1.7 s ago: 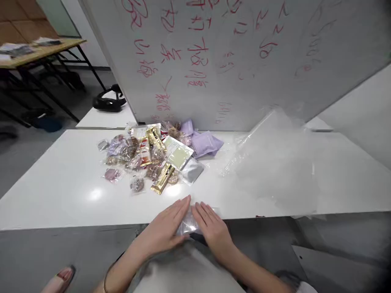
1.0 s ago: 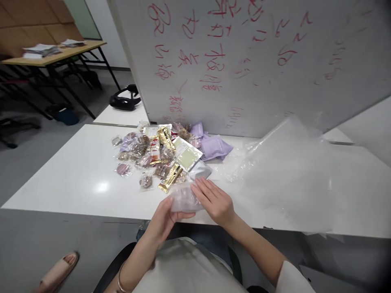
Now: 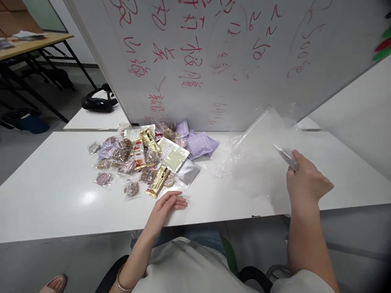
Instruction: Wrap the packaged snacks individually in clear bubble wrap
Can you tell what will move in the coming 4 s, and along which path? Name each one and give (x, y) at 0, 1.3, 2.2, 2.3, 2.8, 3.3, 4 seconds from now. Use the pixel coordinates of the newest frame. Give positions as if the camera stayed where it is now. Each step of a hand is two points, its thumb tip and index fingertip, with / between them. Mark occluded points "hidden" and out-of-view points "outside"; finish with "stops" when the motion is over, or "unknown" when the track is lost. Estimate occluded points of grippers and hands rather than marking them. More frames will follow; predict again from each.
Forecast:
small snack wrapped in clear plastic: (286, 158) (304, 162) (314, 159) (315, 159) (296, 163) (303, 167) (305, 163)
clear plastic wrapping sheet: (263, 159) (270, 165) (254, 175) (250, 176) (248, 174) (248, 174) (246, 183)
left hand: (176, 196)/(182, 194) (183, 206)/(187, 200) (218, 224)/(221, 204) (213, 222)/(215, 203) (207, 217)/(212, 200) (206, 215)/(212, 200) (198, 208)/(205, 202)
right hand: (294, 164)/(297, 151) (301, 159)/(305, 159) unknown

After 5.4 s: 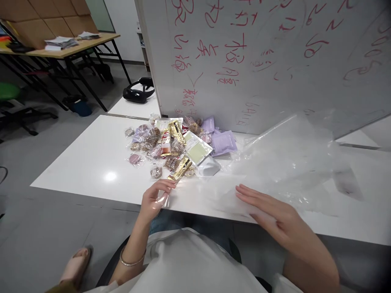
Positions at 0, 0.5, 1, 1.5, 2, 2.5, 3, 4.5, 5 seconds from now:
clear plastic wrapping sheet: (226, 186) (245, 184) (242, 179) (266, 176) (291, 173) (305, 177) (316, 183) (334, 207) (334, 207)
green and white flat packet: (197, 148) (197, 148) (197, 148) (197, 148) (197, 148) (197, 148) (197, 148) (197, 146) (269, 182)
left hand: (169, 190)/(170, 192) (180, 197)/(187, 200) (176, 196)/(183, 195) (175, 193)/(182, 191) (220, 213)/(225, 204) (209, 203)/(220, 198) (212, 203)/(220, 198) (248, 153)/(246, 166) (251, 153)/(248, 153)
right hand: (251, 213)/(236, 193) (302, 150)/(291, 150) (275, 147)/(261, 151) (271, 153)/(265, 156) (294, 152)/(289, 154) (292, 152)/(286, 153) (288, 152)/(283, 153) (211, 151)/(201, 151) (292, 185)/(284, 186)

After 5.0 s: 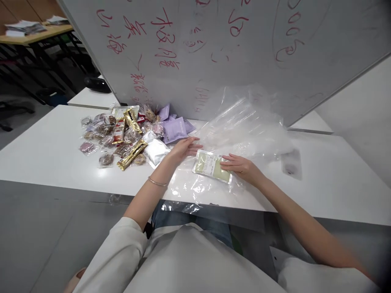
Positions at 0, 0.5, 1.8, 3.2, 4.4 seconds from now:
clear plastic wrapping sheet: (205, 175) (205, 175) (218, 185) (222, 190) (223, 189)
green and white flat packet: (213, 167) (213, 170) (212, 182) (209, 193) (201, 188)
purple snack packet: (175, 129) (175, 129) (209, 171) (215, 186) (213, 192)
left hand: (198, 140)/(200, 140) (202, 155)/(200, 145) (206, 185)/(215, 170) (207, 201)/(218, 185) (204, 204)/(213, 196)
right hand: (229, 168)/(221, 169) (191, 134)/(192, 128) (223, 178)/(212, 171) (223, 188)/(224, 190) (227, 207)/(217, 197)

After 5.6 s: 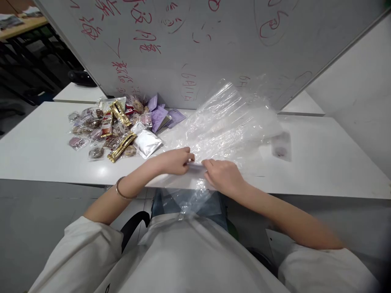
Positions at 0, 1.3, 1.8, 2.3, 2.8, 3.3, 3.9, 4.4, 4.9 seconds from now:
clear plastic wrapping sheet: (195, 168) (197, 150) (199, 156) (208, 139) (208, 139) (206, 140) (188, 141) (185, 142) (190, 137)
green and white flat packet: hidden (189, 144) (197, 141) (205, 138) (201, 138) (200, 138) (186, 141) (186, 142) (192, 137)
purple snack packet: (196, 167) (200, 143) (201, 154) hidden hidden hidden hidden hidden hidden
left hand: (185, 166)/(191, 163) (193, 172)/(196, 159) (181, 166)/(189, 158) (190, 136)/(199, 126) (215, 146)/(214, 135) (215, 148)/(216, 136) (213, 145)/(214, 133) (172, 133)/(169, 129) (168, 128)/(172, 123)
right hand: (209, 168)/(205, 164) (210, 150)/(200, 142) (214, 160)/(204, 154) (225, 130)/(230, 123) (229, 136)/(229, 143) (227, 130)/(228, 129) (209, 136)/(208, 124) (192, 153)/(192, 137) (207, 139)/(196, 127)

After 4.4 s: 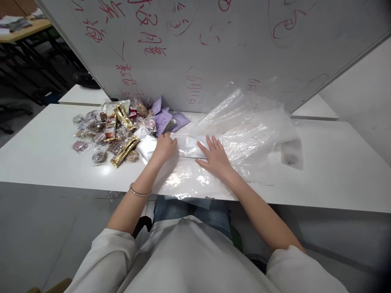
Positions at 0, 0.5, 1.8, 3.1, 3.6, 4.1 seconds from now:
clear plastic wrapping sheet: (189, 147) (195, 142) (207, 179) (250, 192) (285, 147) (307, 118)
green and white flat packet: (191, 147) (198, 142) (207, 179) (248, 192) hidden hidden
left hand: (176, 137)/(173, 132) (173, 133)/(176, 127) (200, 209)/(209, 187) (202, 178)/(204, 165) (203, 178)/(205, 164) (203, 178)/(206, 162)
right hand: (197, 159)/(197, 142) (213, 145)/(202, 131) (211, 197)/(208, 198) (273, 190)/(263, 184) unknown

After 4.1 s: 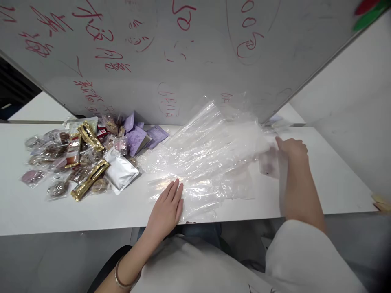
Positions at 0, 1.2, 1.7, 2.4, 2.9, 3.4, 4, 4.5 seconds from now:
clear plastic wrapping sheet: (278, 130) (268, 130) stops
long gold snack bar: (90, 180) (90, 180) (90, 180) (90, 180) (90, 180) (93, 183) (164, 177) (128, 149)
clear plastic wrapping sheet: (199, 171) (199, 171) (186, 180) (171, 215) (156, 212) stops
small pink snack in clear packet: (120, 146) (120, 146) (120, 146) (120, 146) (120, 146) (120, 146) (120, 146) (131, 156)
left hand: (183, 202)/(185, 184) (154, 192)/(154, 179) (124, 183)/(125, 170) (150, 202)/(158, 193) (154, 187)/(154, 183) (152, 189)/(151, 176) (148, 180)/(152, 179) (149, 184)/(149, 179)
right hand: (276, 137)/(289, 142) (242, 175)/(246, 152) (171, 226)/(164, 205) (158, 167)/(159, 167) (107, 174)/(118, 163) (100, 171)/(97, 171) (175, 181)/(166, 180) (140, 154)/(133, 148)

